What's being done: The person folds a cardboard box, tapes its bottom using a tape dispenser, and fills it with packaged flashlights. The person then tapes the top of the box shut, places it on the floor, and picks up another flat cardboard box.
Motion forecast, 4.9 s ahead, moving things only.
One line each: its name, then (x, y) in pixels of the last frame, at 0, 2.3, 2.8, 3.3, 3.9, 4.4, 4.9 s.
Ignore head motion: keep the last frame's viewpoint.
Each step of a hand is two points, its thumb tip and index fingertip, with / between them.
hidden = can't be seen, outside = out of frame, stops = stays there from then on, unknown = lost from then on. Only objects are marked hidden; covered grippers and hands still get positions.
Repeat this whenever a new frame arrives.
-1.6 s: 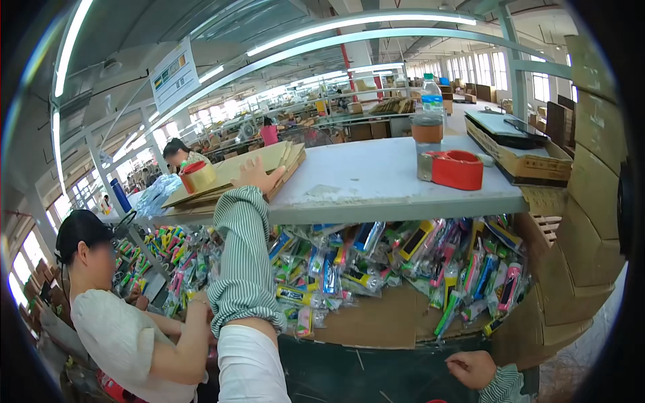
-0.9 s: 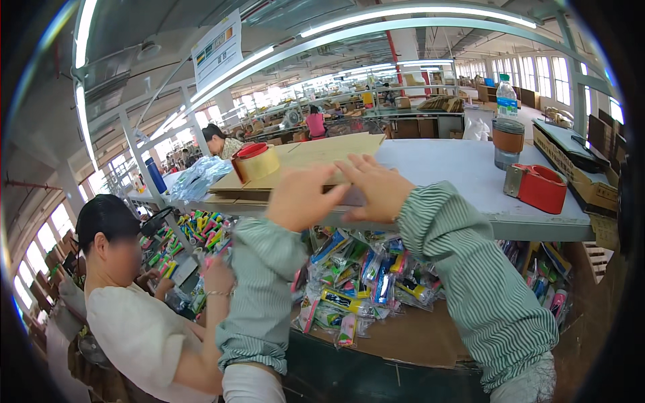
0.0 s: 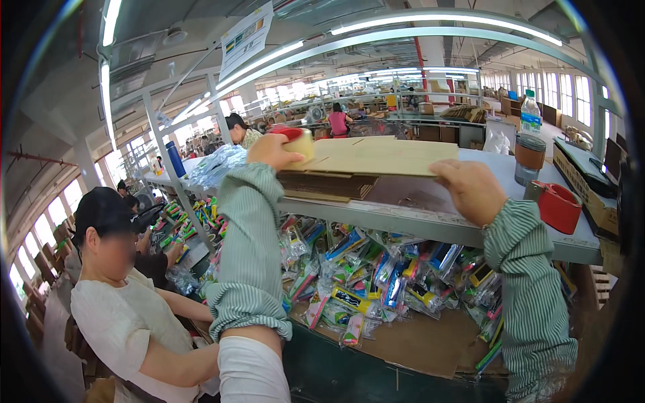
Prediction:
brown cardboard box: (368, 156) (358, 155) (360, 152) (385, 151) (567, 269) outside outside
yellowish tape roll with red holder: (294, 146) outside stops
stack of flat cardboard boxes: (322, 184) (330, 185) (332, 180) (366, 163) stops
left hand: (301, 161)/(288, 147) (251, 174)/(249, 175) (248, 178)/(249, 185) (265, 166)/(262, 169) (281, 186)/(255, 129) outside outside
right hand: (447, 181)/(437, 169) (393, 201)/(399, 175) (413, 163)/(413, 169) (434, 187)/(442, 186) unknown

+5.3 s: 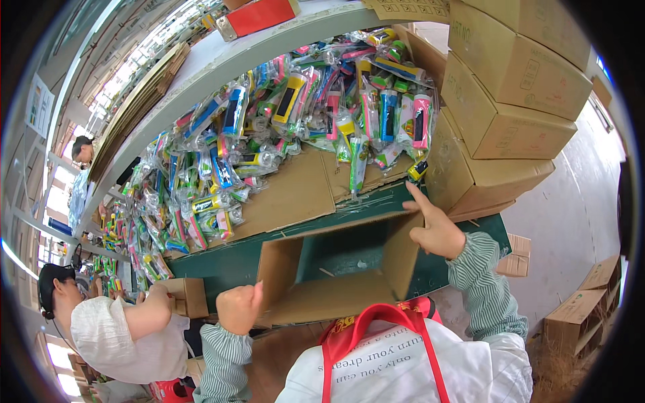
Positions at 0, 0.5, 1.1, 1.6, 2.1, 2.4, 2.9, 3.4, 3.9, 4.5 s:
brown cardboard box: (338, 270) (330, 253) (338, 249) (340, 249) (347, 256) (336, 260) (334, 254) (326, 251) (324, 248) (339, 256)
red tape dispenser: (258, 17) (258, 17) (258, 17) (258, 17) (250, 17) (271, 159) (347, 256) (346, 257) (324, 260) (338, 255)
left hand: (262, 285)/(252, 298) (331, 311)/(320, 298) (344, 298)/(339, 284) (350, 288)/(348, 261) (350, 282)/(351, 258) (353, 285)/(345, 259) (344, 282)/(339, 265) (317, 256)/(341, 261) (292, 271)/(297, 278) (294, 275)/(300, 281)
right hand: (414, 236)/(409, 191) (349, 245)/(350, 204) (374, 238)/(358, 204) (369, 225)/(371, 208) (262, 27)/(272, 6) (294, 176)/(302, 135) (355, 267)/(359, 254) (355, 265)/(362, 253) (327, 270)/(346, 251) (341, 264)/(361, 241)

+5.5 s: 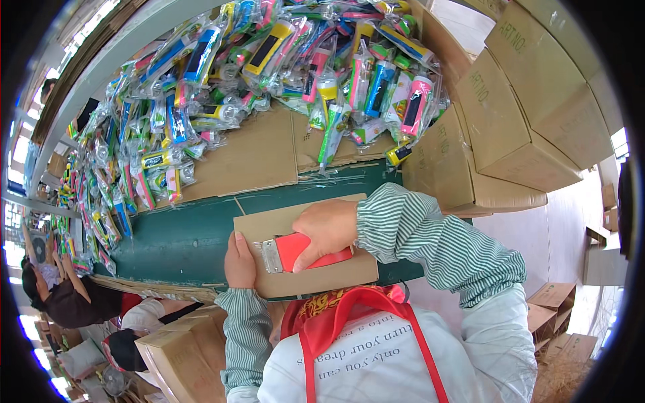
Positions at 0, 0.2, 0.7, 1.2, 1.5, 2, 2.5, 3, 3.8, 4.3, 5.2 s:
brown cardboard box: (305, 247) (307, 249) (311, 252) (272, 257) (267, 255) (266, 253) (269, 248) (257, 242) (279, 250) (296, 222) (298, 252)
red tape dispenser: (300, 252) (344, 245) (395, 248) (347, 256) (336, 254) (372, 252) (375, 256) outside outside stops
bagged green flashlight: (333, 136) (333, 136) (333, 136) (333, 136) (333, 136) (333, 136) (333, 136) (333, 136) (333, 136) (333, 136) (313, 131)
left hand: (237, 235)/(237, 228) (240, 234)/(237, 229) (245, 230)/(245, 229) (213, 232)/(210, 232) (273, 233)/(260, 212) (279, 237)/(264, 212) (330, 271)/(333, 255) (335, 268)/(322, 252) (233, 252)/(230, 239) (233, 244)/(231, 235) (203, 120)/(209, 112)
right hand: (301, 274)/(318, 242) (353, 267)/(369, 236) (401, 263)/(410, 239) (358, 271)/(359, 250) (347, 269)/(350, 250) (377, 263)/(389, 246) (372, 257)/(384, 250) outside (341, 213)/(334, 206) (373, 243)/(372, 256) (313, 143)/(325, 140)

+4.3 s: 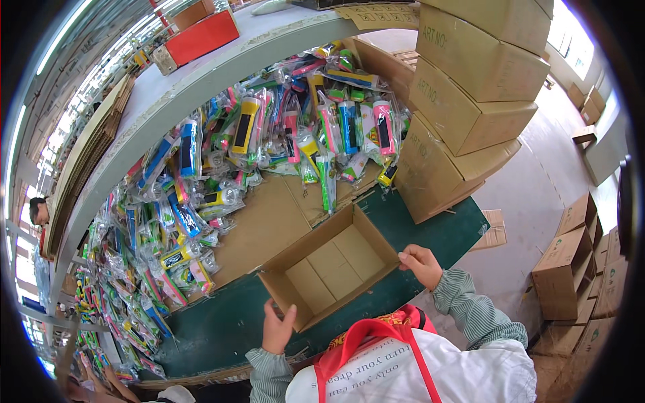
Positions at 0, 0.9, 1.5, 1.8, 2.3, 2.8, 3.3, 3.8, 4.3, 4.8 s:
brown cardboard box: (329, 268) (341, 293) (341, 293) (341, 293) (341, 293) (340, 287) stops
bagged yellow flashlight: hidden (198, 219) (245, 241) (311, 291) (303, 294) (290, 291) stops
bagged green flashlight: (328, 183) (309, 187) (328, 191) (341, 276) (359, 304) (319, 300) (315, 279) stops
bagged yellow flashlight: (308, 149) (308, 149) (308, 149) (308, 149) (308, 149) (308, 149) (308, 149) (309, 153) (289, 182) (335, 289)
bagged pink flashlight: (384, 128) (384, 128) (384, 128) (384, 128) (384, 128) (384, 128) (384, 128) (382, 123) (358, 179) (350, 270)
left hand: (282, 307)/(277, 302) (205, 211)/(207, 202) (259, 260)/(244, 247) (321, 309)/(303, 303) (312, 304)/(303, 304) (295, 313)/(289, 307) (266, 271)/(262, 283) (326, 161)/(306, 159) (302, 183)/(291, 173) (343, 284)/(321, 279)
right hand: (401, 254)/(404, 266) (313, 198)/(320, 191) (332, 225)/(326, 203) (343, 297)/(347, 281) (357, 306)/(350, 299) (328, 313)/(326, 311) (327, 285)/(322, 278) (375, 136)/(396, 115) (351, 180)/(357, 159) (348, 277)/(342, 258)

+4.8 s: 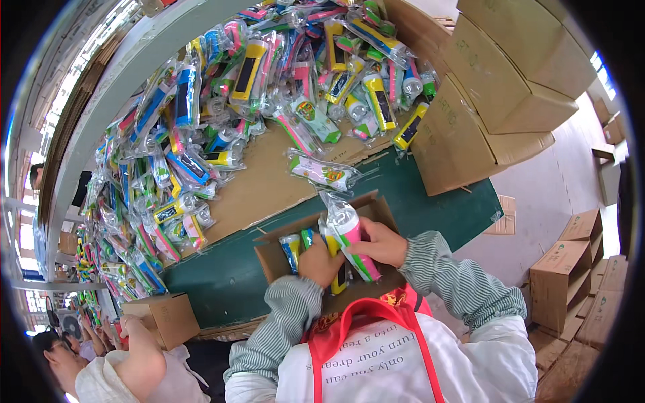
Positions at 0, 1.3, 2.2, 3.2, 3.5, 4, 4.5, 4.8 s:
bagged yellow flashlight: (333, 257) (322, 248) (314, 246) stops
bagged pink flashlight: (352, 240) (337, 235) (320, 224) stops
bagged yellow flashlight: (222, 158) (222, 158) (218, 158) (319, 235) (340, 244) (334, 240) (331, 249) (330, 257)
bagged green flashlight with pale pink card: (322, 171) (322, 171) (308, 170) (358, 194) (355, 215) (354, 213) (360, 210) (335, 230)
left hand: (342, 251)/(319, 243) (334, 254)/(319, 246) (229, 175)/(231, 172) (331, 245)/(346, 232) (339, 250)/(351, 239) (342, 257)/(345, 251) (332, 261)/(341, 248) (339, 237)/(347, 230)
right hand: (348, 248)/(344, 224) (340, 244)/(336, 234) (306, 172)/(315, 168) (361, 216)/(341, 195) (357, 236)/(356, 221) (358, 229)/(368, 219) (360, 231)/(375, 228) (346, 256)/(352, 231)

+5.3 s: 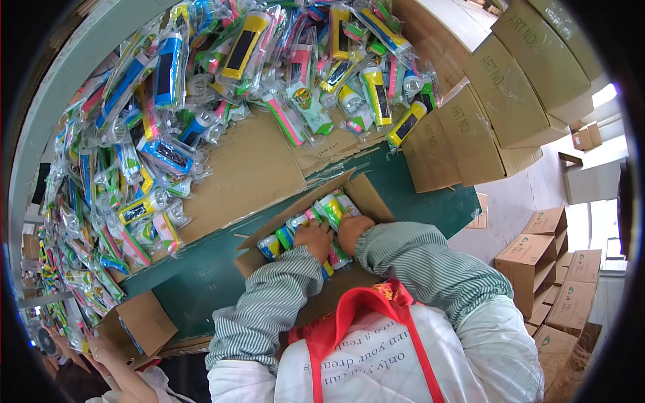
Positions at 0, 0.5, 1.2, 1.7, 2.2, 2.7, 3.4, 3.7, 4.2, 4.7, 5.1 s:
bagged green flashlight with pink stripe: (284, 119) (284, 119) (284, 119) (284, 119) (280, 138) (314, 243) (278, 263) (278, 261) (272, 268) (281, 275) (281, 275)
bagged flashlight with white and green card: (309, 107) (309, 107) (309, 107) (309, 107) (297, 130) (343, 204) (300, 237) (290, 236) (289, 250) (294, 262) (301, 274)
bagged yellow flashlight with pink card: (166, 233) (166, 233) (166, 233) (166, 233) (166, 233) (166, 233) (166, 233) (166, 233) (166, 233) (164, 231) (186, 239)
left hand: (323, 245)/(327, 237) (332, 221)/(321, 213) (327, 212)/(322, 213) (266, 136)/(258, 132) (276, 126)/(273, 118) (321, 266)/(301, 224) (288, 281)/(294, 274) (290, 269)/(289, 259) (286, 282)/(277, 265) (166, 224)/(157, 229) (186, 231)/(176, 241)
right hand: (344, 228)/(351, 221) (345, 228)/(353, 230) (336, 237)/(340, 233) (322, 128)/(329, 119) (296, 143)/(291, 121) (350, 229)/(338, 187) (313, 253)/(322, 227) (294, 252)/(308, 232) (291, 273)/(304, 254) (293, 268)/(309, 248) (293, 99)/(318, 88)

